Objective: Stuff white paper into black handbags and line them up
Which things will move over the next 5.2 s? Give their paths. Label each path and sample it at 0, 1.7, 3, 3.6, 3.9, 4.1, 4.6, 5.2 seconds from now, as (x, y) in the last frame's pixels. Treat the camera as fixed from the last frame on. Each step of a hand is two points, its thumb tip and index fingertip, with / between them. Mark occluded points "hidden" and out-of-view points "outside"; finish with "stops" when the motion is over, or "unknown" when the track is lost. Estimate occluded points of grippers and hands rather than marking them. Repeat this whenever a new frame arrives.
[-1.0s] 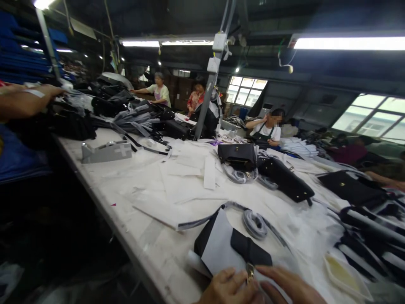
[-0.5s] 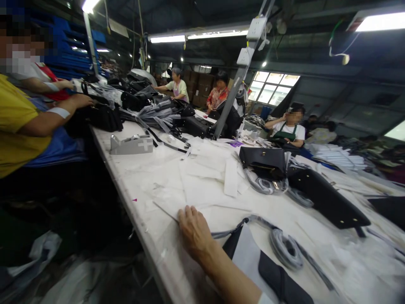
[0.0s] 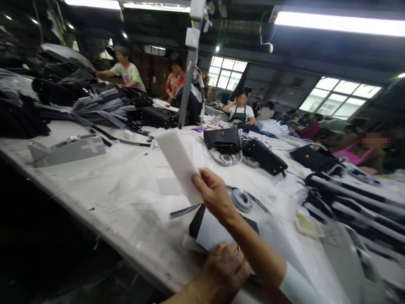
black handbag with wrapped strap: (221, 236) (238, 237) (241, 237) (240, 240) (240, 237) (238, 236) (236, 232) (237, 230)
white rectangular foam pad: (179, 164) (324, 188) (244, 250) (246, 255) (246, 252) (245, 248) (242, 243) (237, 232)
left hand: (247, 271)/(251, 258) (243, 272)/(255, 259) (245, 266)/(257, 252) (247, 288)/(253, 264) (245, 277)/(253, 258) (247, 270)/(254, 254) (247, 259)/(253, 249) (226, 245)/(245, 238)
right hand: (194, 178)/(187, 174) (328, 197)/(324, 197) (263, 273)/(243, 249) (268, 288)/(253, 259) (265, 280)/(252, 253) (267, 273)/(252, 248) (270, 271)/(251, 238) (267, 209)/(271, 217)

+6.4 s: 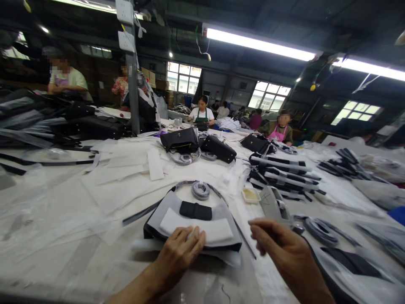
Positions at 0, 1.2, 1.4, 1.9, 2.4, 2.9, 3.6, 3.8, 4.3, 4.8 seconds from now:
left hand: (197, 243)/(207, 232) (205, 243)/(212, 232) (201, 240)/(208, 229) (197, 243)/(205, 232) stops

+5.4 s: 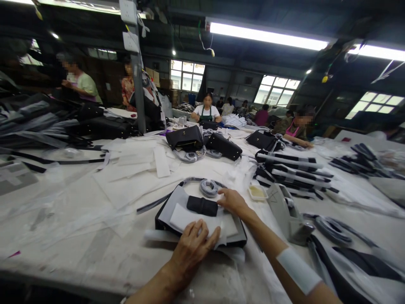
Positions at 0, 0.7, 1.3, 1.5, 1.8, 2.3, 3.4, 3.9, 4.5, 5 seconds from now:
thin translucent paper strip: (227, 228) (226, 240) (238, 295) (239, 302) (223, 296) (222, 233) (225, 226) (228, 226) (232, 226) (232, 225)
left hand: (210, 238)/(219, 227) (211, 241)/(218, 231) (210, 246)/(223, 239) (210, 246)/(224, 239) (211, 246)/(224, 238) (211, 248)/(222, 241) (224, 252)/(225, 235) (220, 248)/(226, 237) (215, 246)/(223, 237) (222, 250)/(226, 237)
right hand: (221, 199)/(220, 191) (226, 222)/(214, 219) outside/(239, 287) outside/(233, 302) outside (231, 242)/(224, 246) (223, 222)/(224, 225) (299, 206)/(299, 208) (301, 208)/(303, 215) (311, 240)/(315, 249)

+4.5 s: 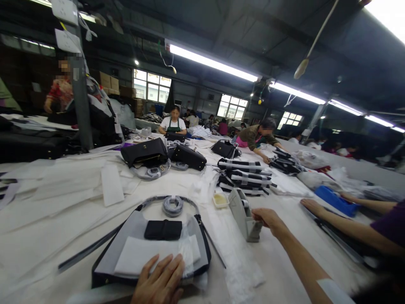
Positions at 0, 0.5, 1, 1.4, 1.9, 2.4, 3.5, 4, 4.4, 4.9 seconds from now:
black handbag with wrapped strap: (155, 247) (157, 249) (158, 250) (159, 250) (158, 251) (158, 250) (157, 251) (159, 251) (157, 252) (160, 258)
left hand: (176, 281)/(186, 265) (183, 284)/(188, 265) (185, 290)/(188, 266) (184, 288)/(187, 267) (183, 286)/(187, 267) (179, 281)/(187, 267) (180, 281)/(187, 265) (179, 280)/(186, 265) (182, 280)/(187, 267) (174, 286)/(176, 278)
right hand: (253, 209)/(256, 215) (263, 238)/(267, 245) (191, 254)/(193, 255) (183, 256)/(183, 238) (185, 226)/(185, 219) (203, 279)/(199, 241) (180, 241)/(179, 220) (188, 215)/(190, 216) (189, 240)/(188, 225) (157, 251)/(154, 237)

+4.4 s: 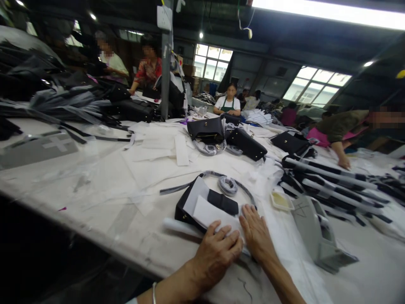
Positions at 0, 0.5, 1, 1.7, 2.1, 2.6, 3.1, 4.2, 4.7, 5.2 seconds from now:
black handbag with wrapped strap: (216, 214) (219, 219) (222, 219) (225, 216) (228, 216) (229, 216) (227, 216) (224, 208) (208, 192) (196, 180)
white rectangular foam pad: (220, 220) (223, 221) (225, 221) (228, 221) (232, 221) (231, 221) (230, 220) (225, 205) hidden hidden
thin translucent paper strip: (248, 231) (250, 230) (249, 233) (252, 222) (254, 225) (254, 224) (254, 224) (252, 218) (227, 187) (212, 168)
left hand: (239, 247)/(243, 240) (230, 247)/(232, 242) (188, 216)/(199, 208) (197, 237)/(206, 224) (202, 231)/(211, 223) (198, 228)/(203, 228) (199, 238)/(206, 228) (192, 212)/(201, 209) unknown
right hand: (243, 218)/(241, 205) (219, 214)/(214, 201) (206, 224)/(208, 204) (217, 233)/(203, 215) (214, 230)/(206, 215) (207, 230)/(206, 213) (208, 232)/(206, 217) (289, 200)/(281, 189) (281, 201)/(277, 197) (260, 194)/(260, 196)

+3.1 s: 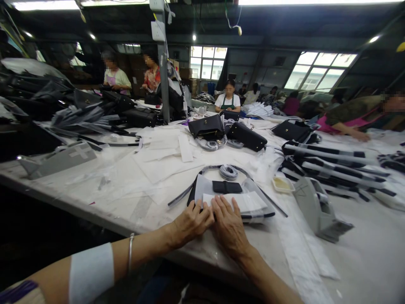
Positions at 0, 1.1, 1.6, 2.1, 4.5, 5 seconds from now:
black handbag with wrapped strap: (229, 199) (225, 191) (210, 180) (199, 172) hidden hidden
white rectangular foam pad: (232, 203) (226, 189) hidden hidden hidden hidden
thin translucent paper strip: (253, 203) (250, 198) (228, 175) (213, 160) hidden hidden
thin translucent paper strip: hidden hidden hidden (261, 165) (272, 144) (273, 170)
left hand: (206, 219)/(211, 211) (197, 196)/(205, 194) unknown
right hand: (214, 214)/(211, 201) (284, 180)/(277, 172) (283, 187)/(279, 183) (262, 182)/(262, 184) (270, 140)/(267, 142) (275, 162)/(275, 164)

